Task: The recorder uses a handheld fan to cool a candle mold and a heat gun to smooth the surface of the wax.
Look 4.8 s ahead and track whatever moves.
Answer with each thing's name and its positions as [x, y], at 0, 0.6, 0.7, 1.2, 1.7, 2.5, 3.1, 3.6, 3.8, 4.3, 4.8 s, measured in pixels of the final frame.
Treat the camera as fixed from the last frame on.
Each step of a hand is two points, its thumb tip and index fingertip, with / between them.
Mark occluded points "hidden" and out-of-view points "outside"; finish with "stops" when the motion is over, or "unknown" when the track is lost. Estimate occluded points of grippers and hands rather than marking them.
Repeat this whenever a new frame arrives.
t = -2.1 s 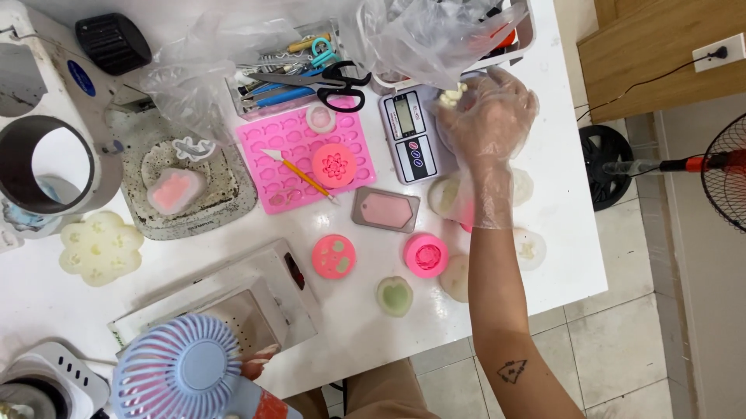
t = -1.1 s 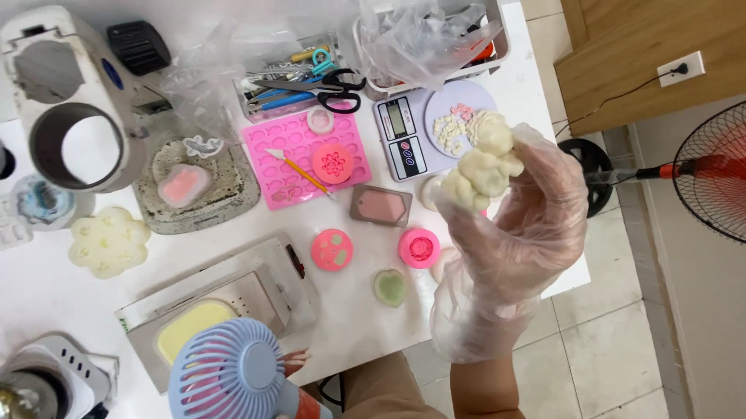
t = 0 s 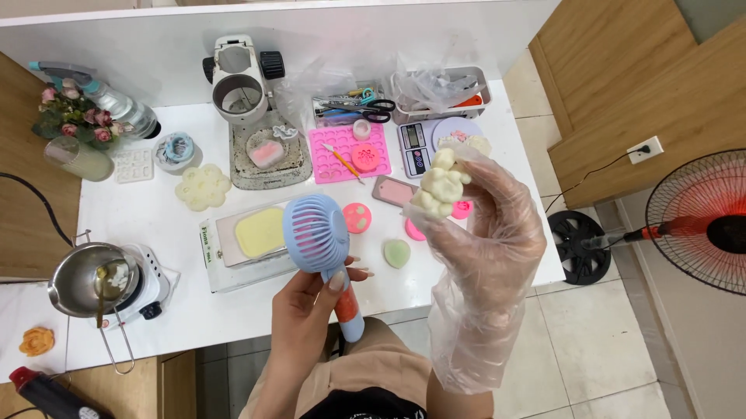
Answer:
cream wax bear figurine: [442, 185] [376, 189] [365, 181] [387, 152] [344, 166] [329, 166] [330, 166] [329, 167] [325, 162] [306, 181] [338, 163]
blue handheld fan: [321, 247] [273, 259] [267, 258] [247, 252] [254, 252] [254, 256] [250, 257] [254, 257] [253, 256] [242, 257] [237, 259]
left hand: [340, 276]/[350, 260] [292, 294]/[309, 273] [284, 293]/[303, 272] [265, 283]/[288, 263] [272, 283]/[292, 265] [272, 287]/[290, 268] [269, 287]/[288, 268] [271, 288]/[290, 267] [270, 287]/[289, 266] [261, 286]/[281, 267] [257, 288]/[277, 268]
right hand: [416, 214]/[469, 162] [350, 232]/[409, 168] [332, 225]/[394, 154] [429, 156]/[372, 132] [365, 184]/[373, 124] [307, 210]/[377, 133] [306, 203]/[362, 135] [305, 207]/[359, 135] [303, 197]/[357, 125] [323, 188]/[328, 146] [357, 169]/[341, 146]

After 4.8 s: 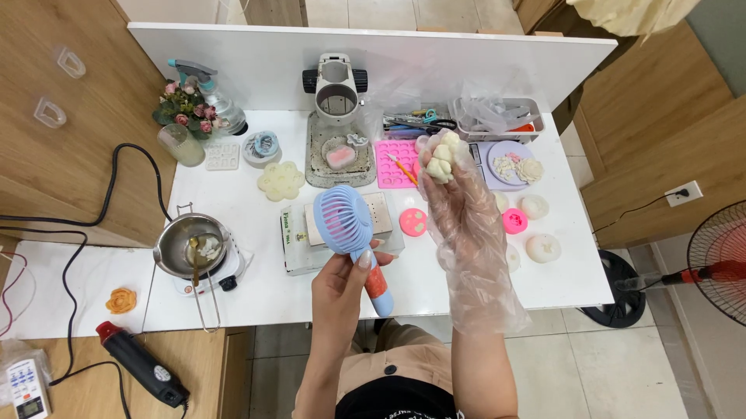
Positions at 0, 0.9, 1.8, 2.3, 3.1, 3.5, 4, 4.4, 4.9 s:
cream wax bear figurine: [443, 157] [465, 149] [460, 163] [452, 163] [397, 168] [376, 181] [476, 192] [493, 166] [498, 157]
blue handheld fan: [349, 230] [351, 228] [355, 230] [351, 228] [320, 228] [312, 234] [337, 226] [358, 214] [368, 199]
left hand: [367, 255]/[377, 244] [370, 253]/[380, 243] [371, 253]/[381, 244] [367, 252]/[378, 243] [330, 247]/[346, 240] [324, 250]/[339, 244] [348, 240]/[360, 240] [368, 230]/[376, 231] [379, 213]/[383, 215]
right hand: [463, 162]/[445, 145] [436, 171]/[478, 125] [427, 179]/[474, 126] [414, 179]/[462, 129] [377, 184]/[413, 140] [357, 204]/[384, 158] [454, 206]/[483, 181] [470, 182]/[499, 164] [474, 178]/[504, 165]

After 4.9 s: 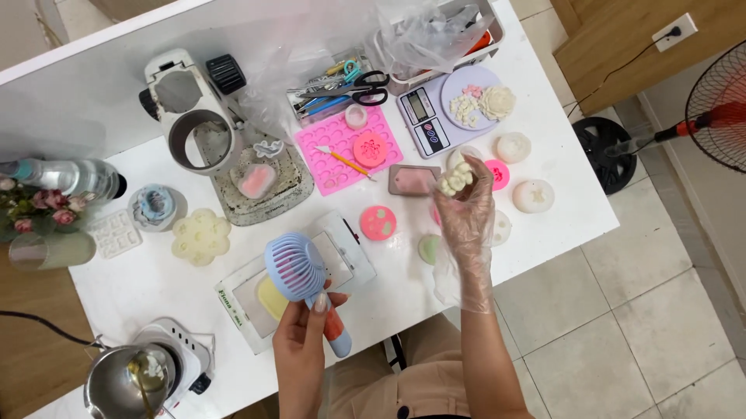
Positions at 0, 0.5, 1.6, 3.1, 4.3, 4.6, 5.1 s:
cream wax bear figurine: [456, 179] [460, 164] [463, 88] [453, 108] stops
blue handheld fan: [301, 276] [309, 261] [310, 253] [321, 258] [292, 283] [286, 283] [290, 276]
left hand: [320, 297]/[328, 283] [326, 284]/[335, 271] [331, 272]/[334, 258] [291, 322]/[276, 292] [284, 344]/[220, 298] [285, 344]/[226, 293] [285, 328]/[238, 282]
right hand: [431, 186]/[467, 155] [439, 173]/[465, 141] [449, 99]/[471, 74] [316, 304]/[312, 275] [292, 293]/[319, 268] [282, 292]/[309, 269] [284, 286]/[314, 262]

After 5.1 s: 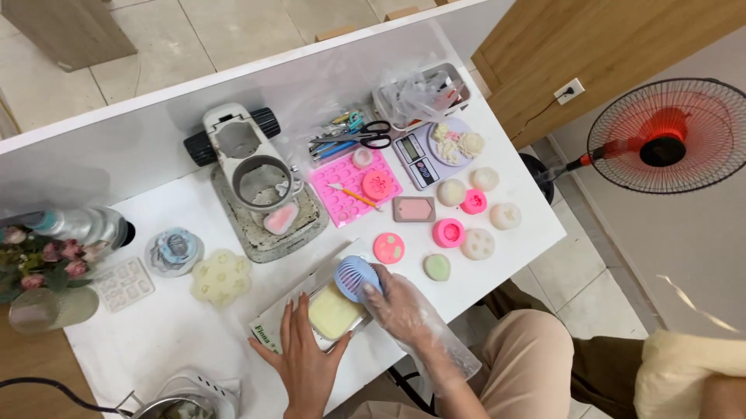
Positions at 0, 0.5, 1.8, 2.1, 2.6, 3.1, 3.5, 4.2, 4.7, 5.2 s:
blue handheld fan: [359, 280] [367, 279] [373, 282] [372, 282] [368, 289] [373, 284] [387, 300] [405, 349] [405, 340] [415, 332]
left hand: [350, 335]/[302, 298] [355, 337]/[306, 300] [365, 335]/[322, 303] [367, 337]/[321, 304] [364, 342]/[317, 307] [359, 342]/[316, 308] [360, 343]/[318, 308] [361, 339]/[326, 302] [380, 350]/[346, 305] [368, 342]/[330, 300]
right hand: [364, 287]/[373, 267] [374, 283]/[375, 263] [380, 293]/[378, 282] [379, 294]/[379, 280] [373, 300]/[379, 288] [376, 299]/[384, 287] [396, 317]/[393, 318] [395, 386]/[409, 328] [400, 370]/[409, 319] [408, 363]/[421, 314]

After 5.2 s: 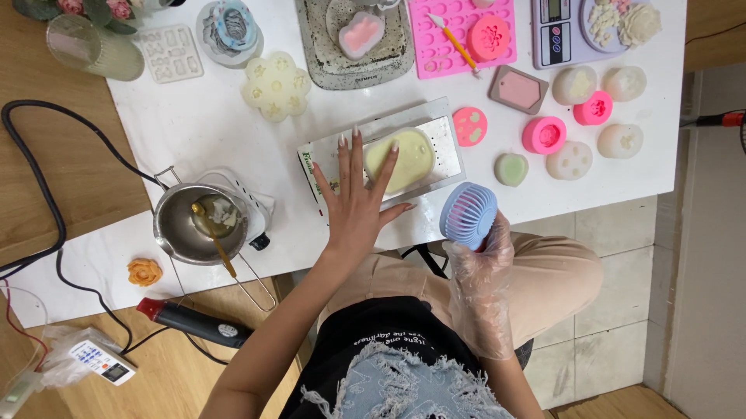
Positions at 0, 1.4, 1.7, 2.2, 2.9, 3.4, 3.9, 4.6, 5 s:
blue handheld fan: [469, 216] [468, 223] [467, 227] [509, 181] [497, 141] [447, 92] [461, 127] stops
black heat gun with red nozzle: [196, 322] [196, 322] [196, 322] [196, 322] [159, 331] [156, 295] [115, 349] [201, 207] [363, 191]
left hand: [410, 207]/[393, 146] [410, 195]/[403, 145] [414, 205]/[406, 158] [347, 217]/[344, 202] [180, 333]/[133, 355] [188, 306]/[150, 333] [116, 398]/[54, 405] unknown
right hand: [452, 241]/[482, 203] [449, 244]/[477, 205] [449, 247]/[475, 206] [480, 190]/[476, 182] [480, 153]/[485, 136] [455, 84]/[479, 82] [462, 92]/[477, 74] [176, 364]/[110, 317] [297, 339]/[280, 223]

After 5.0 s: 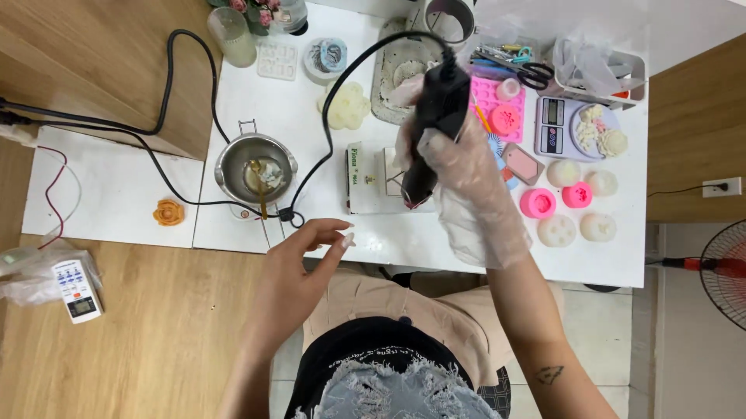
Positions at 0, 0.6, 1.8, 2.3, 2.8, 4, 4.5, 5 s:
black heat gun with red nozzle: [436, 130] [550, 132] [503, 123] [510, 126] [517, 129] [516, 130] stops
left hand: [344, 239]/[345, 224] [294, 155]/[335, 159] [292, 135]/[315, 134] [304, 131]/[325, 133] stops
right hand: [412, 144]/[407, 99] [610, 134]/[565, 100] [499, 73]/[523, 69] unknown

